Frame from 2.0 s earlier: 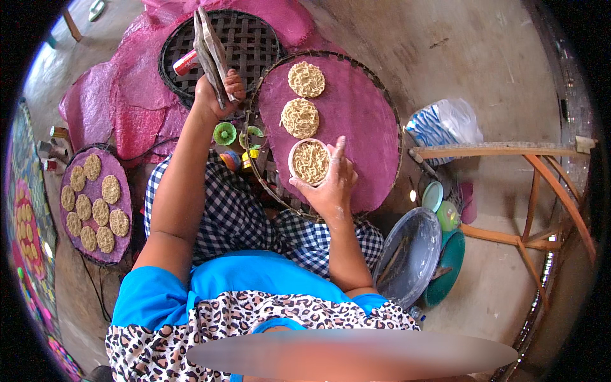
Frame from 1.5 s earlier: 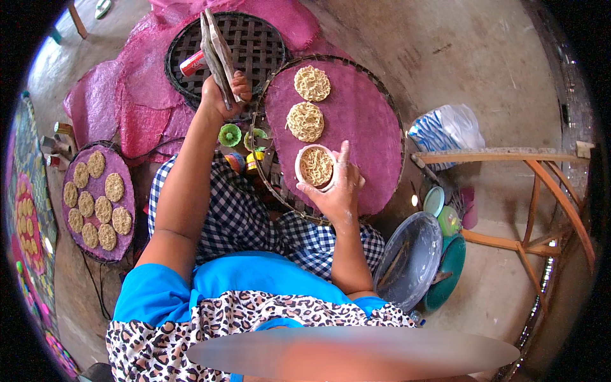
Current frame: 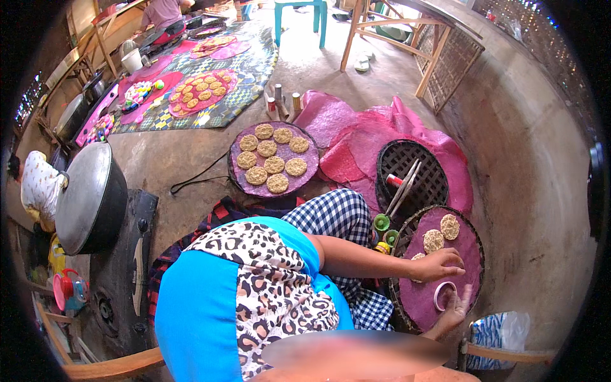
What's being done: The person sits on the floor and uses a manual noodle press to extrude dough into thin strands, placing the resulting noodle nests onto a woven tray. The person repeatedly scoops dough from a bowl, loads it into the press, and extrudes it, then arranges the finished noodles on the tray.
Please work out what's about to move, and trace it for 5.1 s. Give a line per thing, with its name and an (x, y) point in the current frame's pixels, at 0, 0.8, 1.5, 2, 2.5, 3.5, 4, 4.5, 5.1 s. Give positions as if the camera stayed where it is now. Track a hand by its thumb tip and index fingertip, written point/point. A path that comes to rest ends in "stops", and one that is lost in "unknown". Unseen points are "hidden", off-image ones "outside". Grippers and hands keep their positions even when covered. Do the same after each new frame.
left hand: (461, 273)/(461, 269) (464, 266)/(462, 271) (471, 284)/(484, 276) (485, 272)/(492, 244) (463, 259)/(471, 283) (462, 304)/(476, 278) (477, 273)/(468, 283) (456, 305)/(459, 303) (477, 226)/(479, 219)
right hand: (460, 293)/(463, 285) (480, 327)/(482, 297) (464, 334)/(493, 308) (443, 331)/(459, 285) (447, 304)/(473, 285) (463, 343)/(479, 289) (444, 313)/(470, 284) (459, 308)/(453, 287) (442, 292)/(464, 296)

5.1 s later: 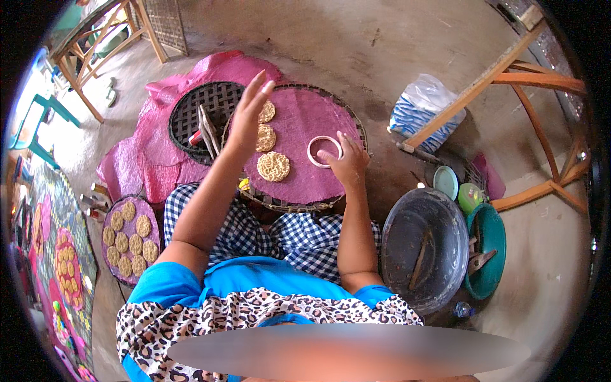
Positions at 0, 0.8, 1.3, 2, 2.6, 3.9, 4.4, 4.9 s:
pale pink ring mold: (325, 151) (344, 144) (358, 87) stops
large woven tray with pink liner: (296, 145) (293, 146) (300, 139) (333, 79) stops
left hand: (261, 89)/(264, 81) (226, 140)/(238, 147) (237, 162)/(268, 159) (287, 109)/(304, 117) (249, 193)/(252, 183) (271, 170)/(271, 156) (266, 179)/(268, 166) (264, 169)/(268, 161)
right hand: (319, 152)/(343, 130) (334, 150)/(359, 128) (362, 148)/(383, 145) (386, 146)/(395, 148) (350, 144)/(354, 141) (322, 217)/(328, 214) (352, 174)/(358, 168) (455, 284)/(464, 287)

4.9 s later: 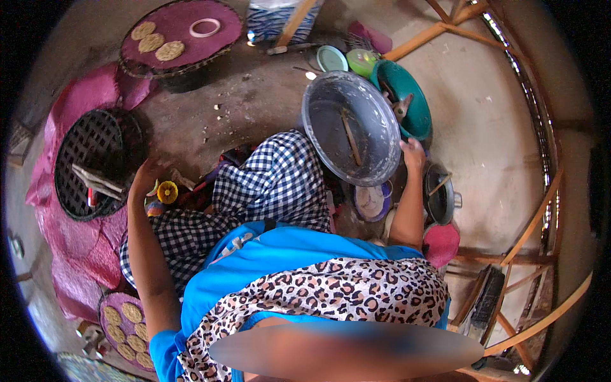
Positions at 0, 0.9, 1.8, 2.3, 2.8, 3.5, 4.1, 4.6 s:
large gray plastic basin: (351, 127) (363, 103) (324, 75) (266, 76) (187, 137) (203, 110) (199, 122) (200, 130)
left hand: (164, 164)/(162, 155) (185, 142)/(182, 137) (180, 62)/(186, 57) (163, 140)/(169, 135) (90, 167)/(120, 156) (113, 145)/(140, 141) (203, 254)/(206, 248) (251, 259)/(244, 239)
right hand: (398, 141)/(407, 138) (385, 161)/(381, 158) (372, 147)/(368, 140) (347, 147)/(335, 137) (286, 128)/(277, 131) (277, 86)/(275, 87) (266, 133)/(263, 118) (275, 229)/(269, 222)

